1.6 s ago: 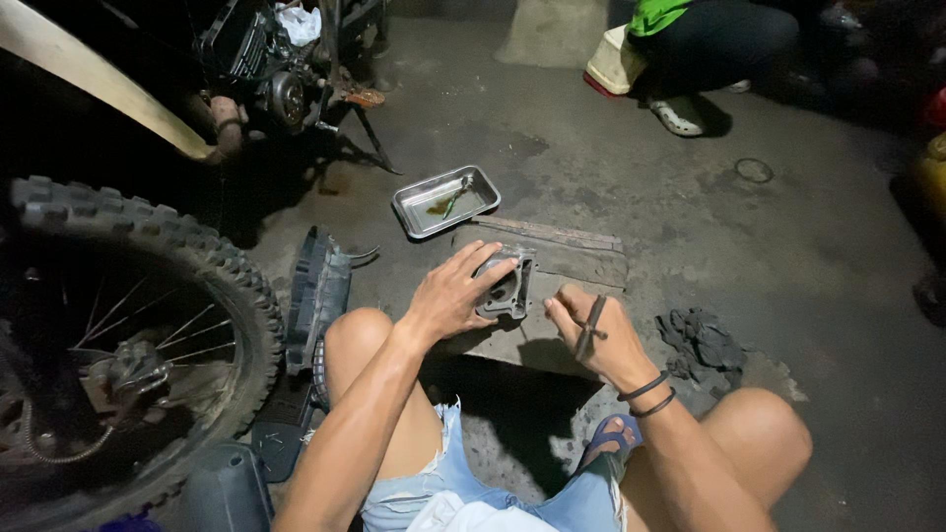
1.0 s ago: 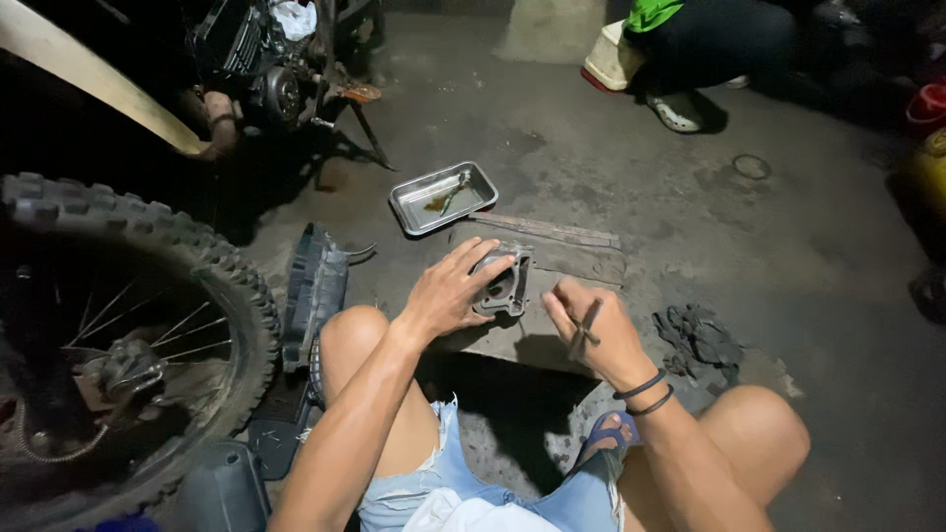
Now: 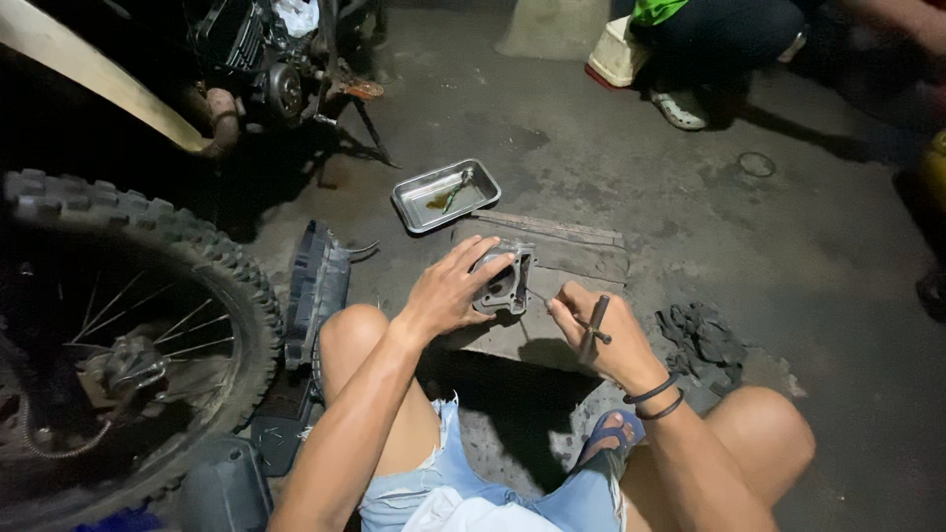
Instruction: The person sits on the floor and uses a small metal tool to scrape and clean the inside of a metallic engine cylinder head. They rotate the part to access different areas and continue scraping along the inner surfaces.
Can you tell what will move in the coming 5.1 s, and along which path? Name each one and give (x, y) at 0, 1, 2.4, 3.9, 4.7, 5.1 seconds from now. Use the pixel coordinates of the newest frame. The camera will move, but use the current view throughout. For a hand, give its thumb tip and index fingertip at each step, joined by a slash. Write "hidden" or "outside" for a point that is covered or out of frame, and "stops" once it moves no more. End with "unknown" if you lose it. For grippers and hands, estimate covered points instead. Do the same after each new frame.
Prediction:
T-handle metal scraper tool: (569, 316) (608, 302) (575, 324) (578, 331) (558, 324) (554, 325)
left hand: (487, 319)/(513, 257) (487, 318)/(506, 252) (488, 316)/(497, 244) (482, 315)/(505, 250) stops
right hand: (554, 302)/(563, 318) (583, 283)/(591, 290) (557, 312)/(567, 308) (558, 310)/(571, 335) (539, 303)/(552, 332) (535, 305)/(550, 334)

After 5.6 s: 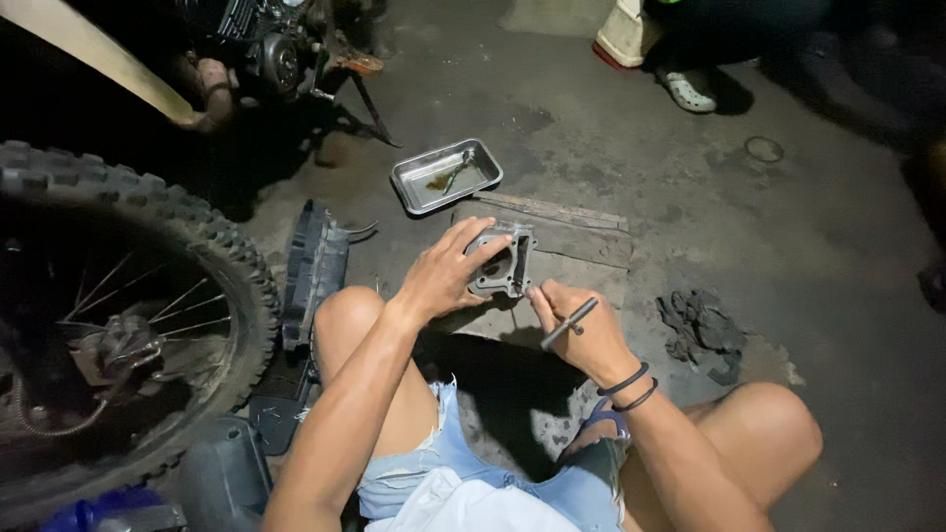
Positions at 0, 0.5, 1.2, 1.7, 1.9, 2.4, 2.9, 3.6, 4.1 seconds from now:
right hand: (536, 289)/(552, 318) (533, 288)/(547, 316) (533, 283)/(543, 312) (535, 285)/(544, 315) (542, 284)/(549, 312) (541, 284)/(549, 311) (519, 299)/(535, 318) (536, 297)/(552, 316) (544, 292)/(560, 308)

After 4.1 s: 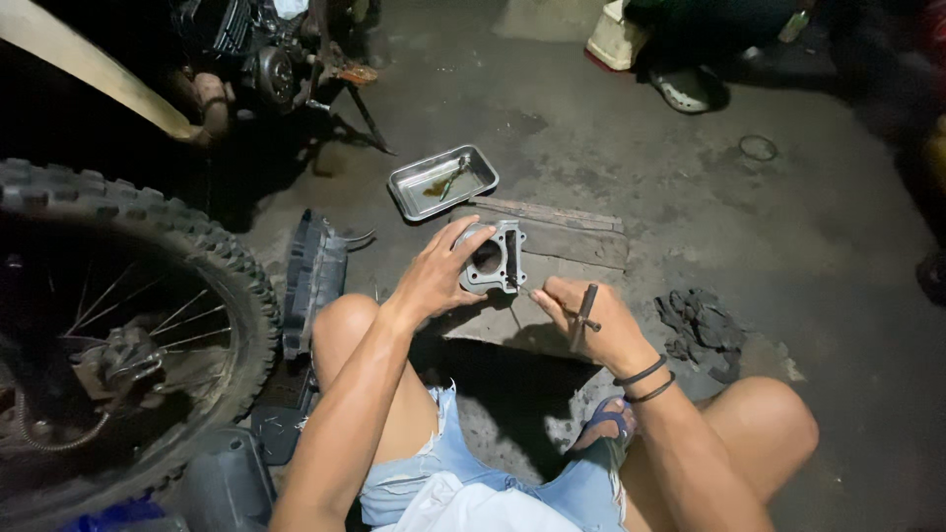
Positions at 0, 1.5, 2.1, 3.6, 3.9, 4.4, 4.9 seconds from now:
T-handle metal scraper tool: (562, 309) (647, 311) (660, 313) (562, 326) (566, 320) (564, 317) (565, 311)
right hand: (540, 294)/(557, 310) (639, 308)/(642, 319) (639, 305)/(642, 311) (539, 311)/(555, 322) (543, 304)/(557, 315) stops

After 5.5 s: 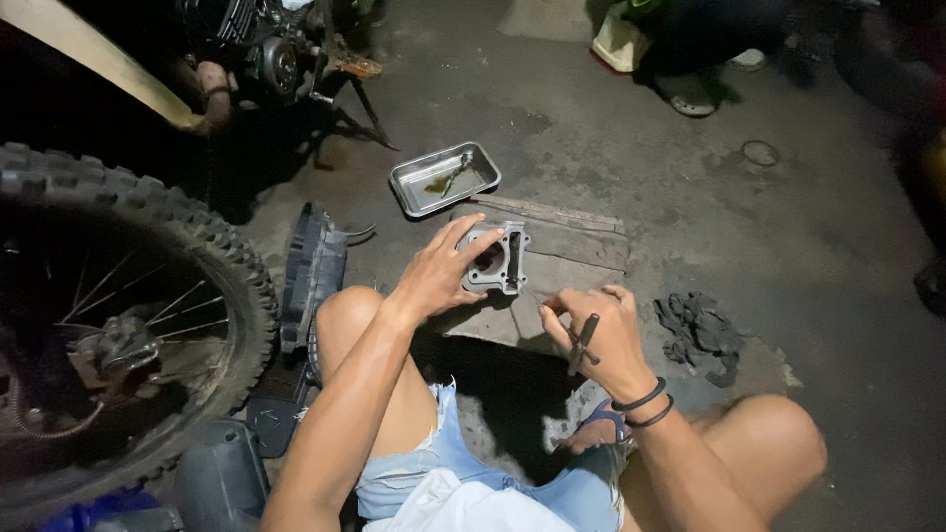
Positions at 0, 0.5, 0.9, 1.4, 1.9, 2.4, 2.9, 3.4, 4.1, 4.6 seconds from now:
silver engine cylinder block: (492, 257) (499, 261) (498, 263) (500, 265) (490, 264) (469, 264) stops
T-handle metal scraper tool: (563, 325) (556, 327) (556, 316) (557, 303) (552, 307) (534, 320) (516, 307) (497, 301) (508, 308) (510, 305)
left hand: (480, 300)/(502, 233) (478, 306)/(512, 244) (479, 304)/(514, 245) (474, 307)/(512, 247) (465, 308)/(495, 245) (449, 307)/(469, 236) stops
right hand: (542, 307)/(553, 314) (540, 315)/(549, 323) (540, 305)/(550, 319) (534, 295)/(543, 308) (528, 297)/(540, 307) (513, 307)/(523, 316) (500, 296)/(512, 304) (484, 298)/(494, 298) (494, 297)/(505, 303) (495, 296)/(507, 302)

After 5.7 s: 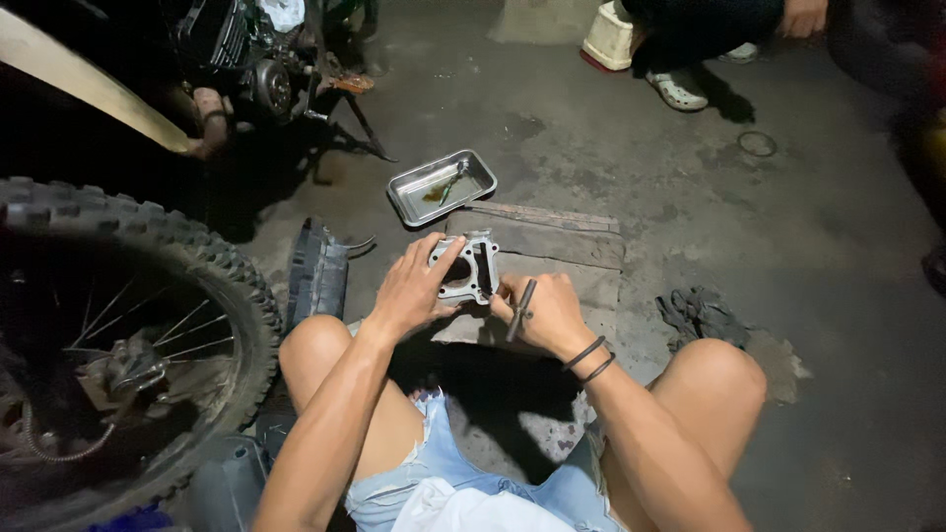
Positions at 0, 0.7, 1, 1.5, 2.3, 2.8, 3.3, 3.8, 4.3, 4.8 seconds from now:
T-handle metal scraper tool: (511, 303) (502, 306) (511, 301) (511, 298) (498, 305) (500, 304) (498, 303) (505, 303) (538, 300) (579, 294)
right hand: (494, 298)/(507, 304) (483, 295)/(500, 303) (492, 292)/(505, 302) (487, 286)/(507, 301) (483, 298)/(499, 302) (484, 294)/(497, 301) (481, 298)/(497, 303) (486, 288)/(508, 309) (511, 288)/(515, 300) (557, 277)/(565, 281)

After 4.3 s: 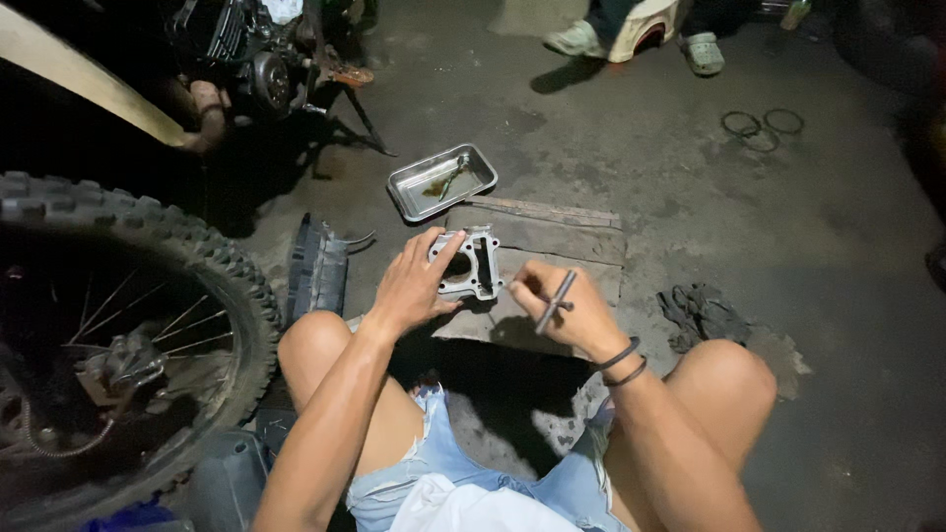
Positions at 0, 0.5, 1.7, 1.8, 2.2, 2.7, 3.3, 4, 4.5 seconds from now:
T-handle metal scraper tool: (540, 296) (581, 290) (553, 323) (546, 301) (569, 289) (635, 297) (637, 315) stops
right hand: (513, 283)/(517, 296) (559, 273)/(568, 276) (552, 319)/(542, 302) (554, 305)/(542, 289) (557, 288)/(561, 266) (629, 310)/(634, 292) (635, 321)/(639, 319) (647, 317)/(642, 313) (639, 312)/(637, 309)

